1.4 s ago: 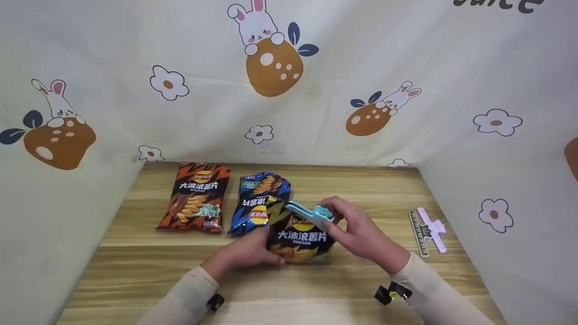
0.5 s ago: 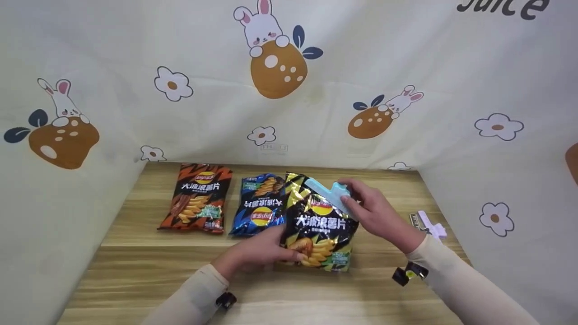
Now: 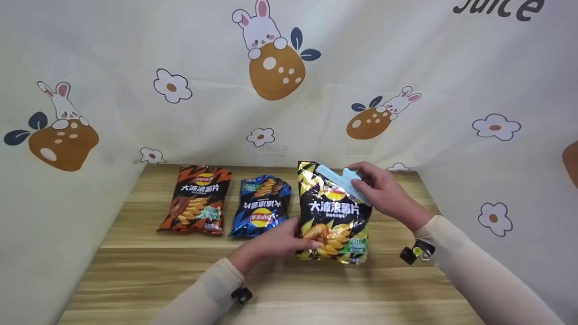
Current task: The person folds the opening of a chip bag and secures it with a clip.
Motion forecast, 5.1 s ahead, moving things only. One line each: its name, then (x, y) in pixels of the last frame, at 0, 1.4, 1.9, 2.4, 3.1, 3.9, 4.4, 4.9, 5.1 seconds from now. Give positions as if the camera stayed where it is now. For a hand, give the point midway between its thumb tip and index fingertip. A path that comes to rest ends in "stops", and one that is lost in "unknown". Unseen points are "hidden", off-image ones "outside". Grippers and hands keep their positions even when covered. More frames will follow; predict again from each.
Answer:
yellow and black chip bag: (333, 213) (366, 184) (370, 182) (372, 187) (371, 199) (366, 203) stops
light blue bag clip: (344, 182) (373, 155) (375, 153) (375, 160) (371, 175) (365, 181) stops
left hand: (318, 235) (348, 210) (352, 209) (357, 214) (357, 224) (354, 228) (354, 223) (349, 219) (343, 218)
right hand: (345, 179) (372, 151) (377, 150) (375, 160) (374, 175) (369, 182) (369, 184) (372, 178) (369, 176)

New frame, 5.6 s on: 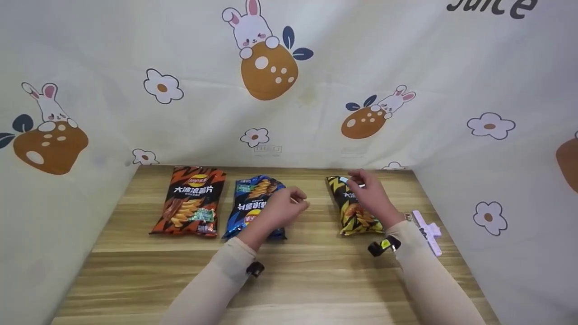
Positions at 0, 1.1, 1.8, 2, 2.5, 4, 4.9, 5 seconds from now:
blue chip bag: (256, 207) (258, 208) (258, 208) (258, 208) (258, 207) (288, 190) (301, 202) (301, 204)
left hand: (304, 204) (240, 186) (233, 189) (233, 190) (235, 194) (278, 182) (292, 198) (293, 200)
right hand: (344, 180) (297, 200) (280, 202) (277, 203) (269, 203) (294, 188) (305, 202) (305, 204)

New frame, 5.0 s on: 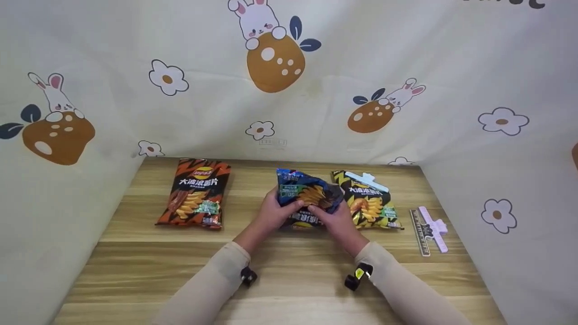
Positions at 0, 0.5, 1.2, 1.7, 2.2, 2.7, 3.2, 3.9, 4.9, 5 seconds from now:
left hand: (298, 194) (297, 196) (294, 192) (294, 193) (296, 183) (307, 187) (306, 187) (306, 186) (312, 189) (312, 189)
right hand: (309, 199) (309, 203) (313, 202) (322, 201) (322, 202) (322, 201) (331, 199) (333, 201) stops

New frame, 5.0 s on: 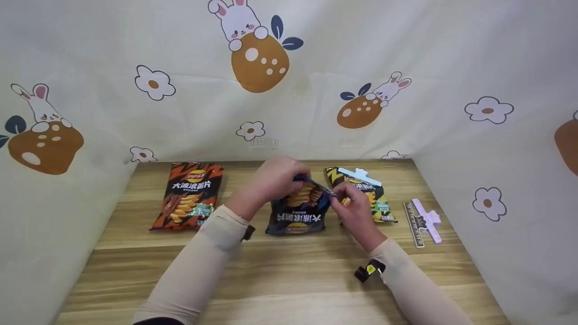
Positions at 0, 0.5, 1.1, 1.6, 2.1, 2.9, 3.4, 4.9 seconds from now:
right hand: (328, 200) (325, 201) (324, 203) (327, 205) (317, 199) (316, 204) (319, 204) (373, 196)

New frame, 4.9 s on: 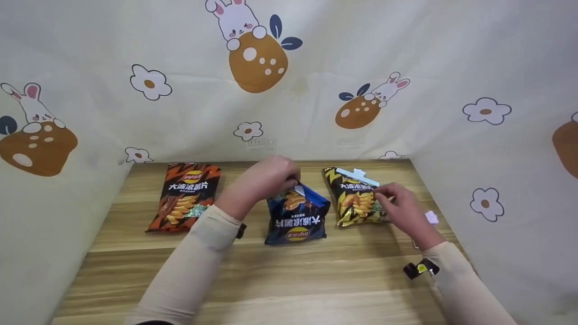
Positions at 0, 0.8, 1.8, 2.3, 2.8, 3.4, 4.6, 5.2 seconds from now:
dark gray bag clip with white edge: (414, 224) (414, 224) (410, 224) (410, 226) (410, 219) (398, 195) (342, 199) (325, 201)
right hand: (371, 196) (415, 222) (411, 225) (408, 223) (409, 216) (400, 194) (344, 200) (327, 202)

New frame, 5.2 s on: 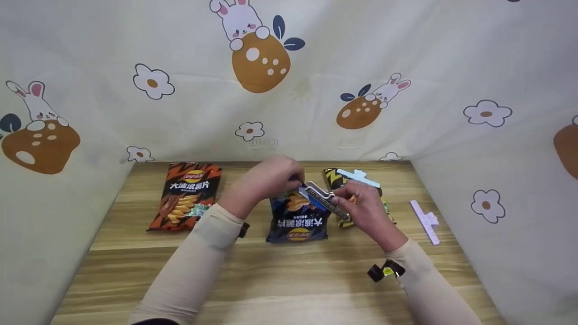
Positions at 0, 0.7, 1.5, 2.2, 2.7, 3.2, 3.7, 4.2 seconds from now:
dark gray bag clip with white edge: (327, 200) (321, 195) (321, 196) (320, 195) (320, 196) (317, 195) stops
left hand: (298, 187) (298, 186) (297, 185) (289, 181) stops
right hand: (328, 201) (324, 199) (324, 198) (324, 197) (324, 198) (321, 196) (316, 192) (316, 192)

